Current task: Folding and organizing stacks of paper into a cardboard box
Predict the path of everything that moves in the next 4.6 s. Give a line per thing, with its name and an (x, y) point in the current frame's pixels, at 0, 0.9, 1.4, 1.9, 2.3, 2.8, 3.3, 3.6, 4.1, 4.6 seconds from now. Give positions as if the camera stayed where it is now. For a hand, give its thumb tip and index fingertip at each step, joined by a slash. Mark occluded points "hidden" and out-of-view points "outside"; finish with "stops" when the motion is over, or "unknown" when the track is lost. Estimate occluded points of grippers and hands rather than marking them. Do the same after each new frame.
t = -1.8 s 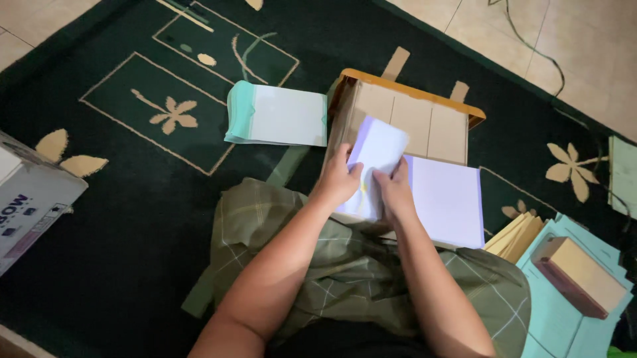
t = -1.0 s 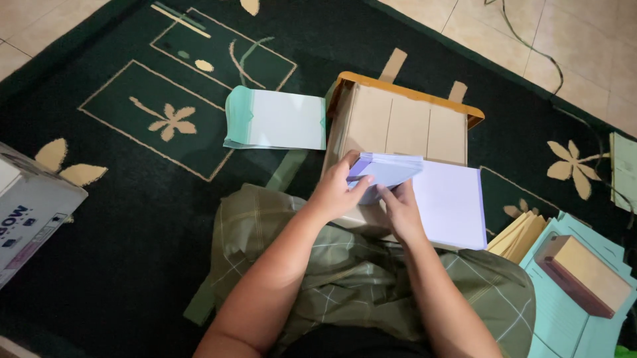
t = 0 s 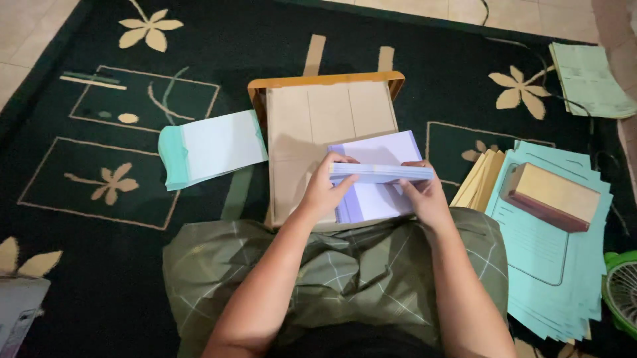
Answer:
stack of folded purple cards: (381, 173) (379, 173) (367, 173) (369, 180) (379, 170) (396, 170) (396, 172) (395, 174) (398, 173) (399, 157)
left hand: (359, 179)/(348, 165) (353, 182)/(346, 166) (354, 184)/(346, 166) (355, 175)/(358, 165) (381, 184)/(371, 165) (386, 182)/(375, 163) (387, 182)/(372, 162) (376, 187)/(366, 164) (373, 189)/(368, 173) (366, 185)/(363, 168)
right hand: (399, 182)/(403, 172) (352, 198)/(363, 151) (384, 178)/(386, 171) (384, 180)/(380, 174) (390, 174)/(389, 169) (420, 176)/(475, 128) (417, 176)/(416, 166) (414, 177)/(412, 174) (395, 196)/(399, 168) (391, 188)/(394, 169)

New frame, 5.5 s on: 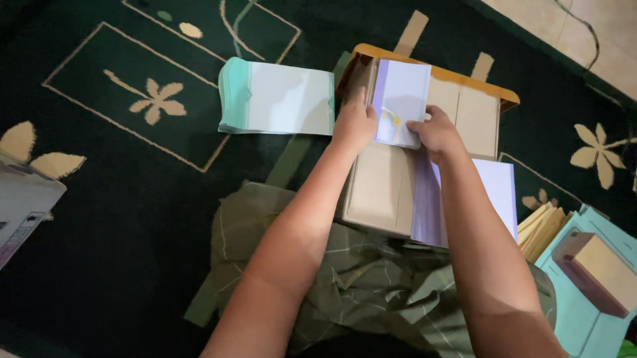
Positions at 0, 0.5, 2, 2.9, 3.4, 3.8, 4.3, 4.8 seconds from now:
purple-edged paper sheet: (480, 201) (480, 201) (480, 201) (508, 210) (496, 205) (469, 202) (458, 200) (457, 205)
left hand: (370, 105)/(364, 88) (380, 109)/(365, 93) outside (475, 216)/(481, 197) (461, 192)/(460, 181) (469, 198)/(467, 167) (464, 197)/(463, 169) (461, 198)/(461, 169)
right hand: (405, 121)/(419, 112) (405, 123)/(419, 117) (559, 204)/(563, 196) (508, 227)/(528, 209) (493, 225)/(486, 206) (474, 225)/(463, 210) (473, 185)/(465, 159) (476, 206)/(463, 179)

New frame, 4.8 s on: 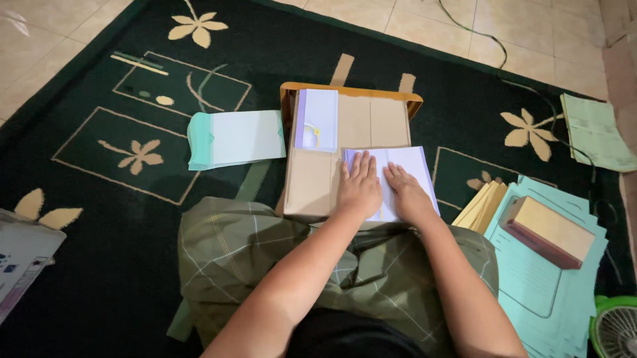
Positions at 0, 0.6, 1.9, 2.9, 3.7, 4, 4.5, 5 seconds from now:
left hand: (377, 181)/(373, 159) (373, 179)/(363, 157) (371, 181)/(361, 156) (373, 180)/(362, 156) (369, 183)/(366, 157) (384, 185)/(392, 173) (406, 223)/(402, 212) (407, 221)/(408, 208)
right hand: (399, 189)/(384, 169) (397, 189)/(384, 168) (378, 180)/(383, 159) (378, 178)/(379, 156) (390, 146)/(407, 125) (455, 180)/(449, 167) (456, 177)/(439, 168) (450, 175)/(439, 166)

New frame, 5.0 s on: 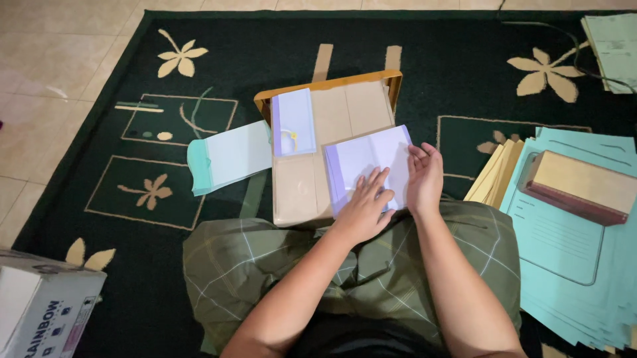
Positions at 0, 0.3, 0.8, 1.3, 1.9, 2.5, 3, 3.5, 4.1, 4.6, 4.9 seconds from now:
purple-edged paper sheet: (355, 175) (351, 176) (297, 191) stops
purple-edged paper sheet: (392, 161) (392, 161) (392, 161) (392, 161) (392, 161) (392, 161) (374, 176) (367, 176) (361, 172) (348, 177) (341, 181)
left hand: (394, 212)/(392, 198) (362, 204)/(372, 176) (308, 228)/(315, 200) (315, 231)/(310, 201) (377, 187)/(371, 159) (386, 184)/(376, 160) (383, 182)/(376, 167) (375, 162)/(379, 167) (365, 168)/(363, 158) (361, 178)/(334, 144) (363, 176)/(355, 153)
right hand: (438, 153)/(425, 145) (428, 154)/(424, 146) (405, 159)/(406, 148) (405, 159)/(398, 157) (412, 152)/(401, 152) (405, 179)/(421, 165) (418, 165)/(411, 158) (399, 170)/(386, 170) (418, 161)/(413, 154) (380, 185)/(372, 173) (384, 185)/(371, 173)

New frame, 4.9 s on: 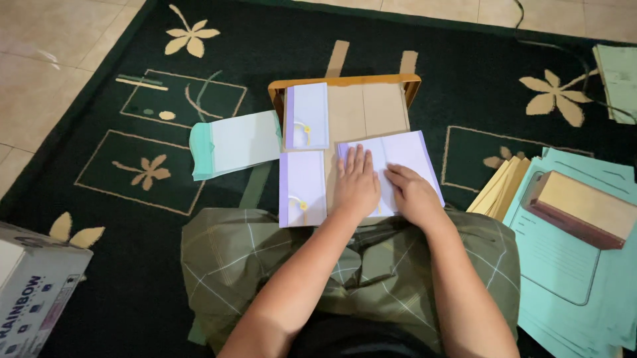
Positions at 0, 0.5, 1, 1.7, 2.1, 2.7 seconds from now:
right hand: (395, 187)/(383, 173) (374, 162)/(374, 139) (394, 188)/(385, 163) (380, 177)/(384, 152) (374, 166)/(378, 142) (404, 188)/(413, 160)

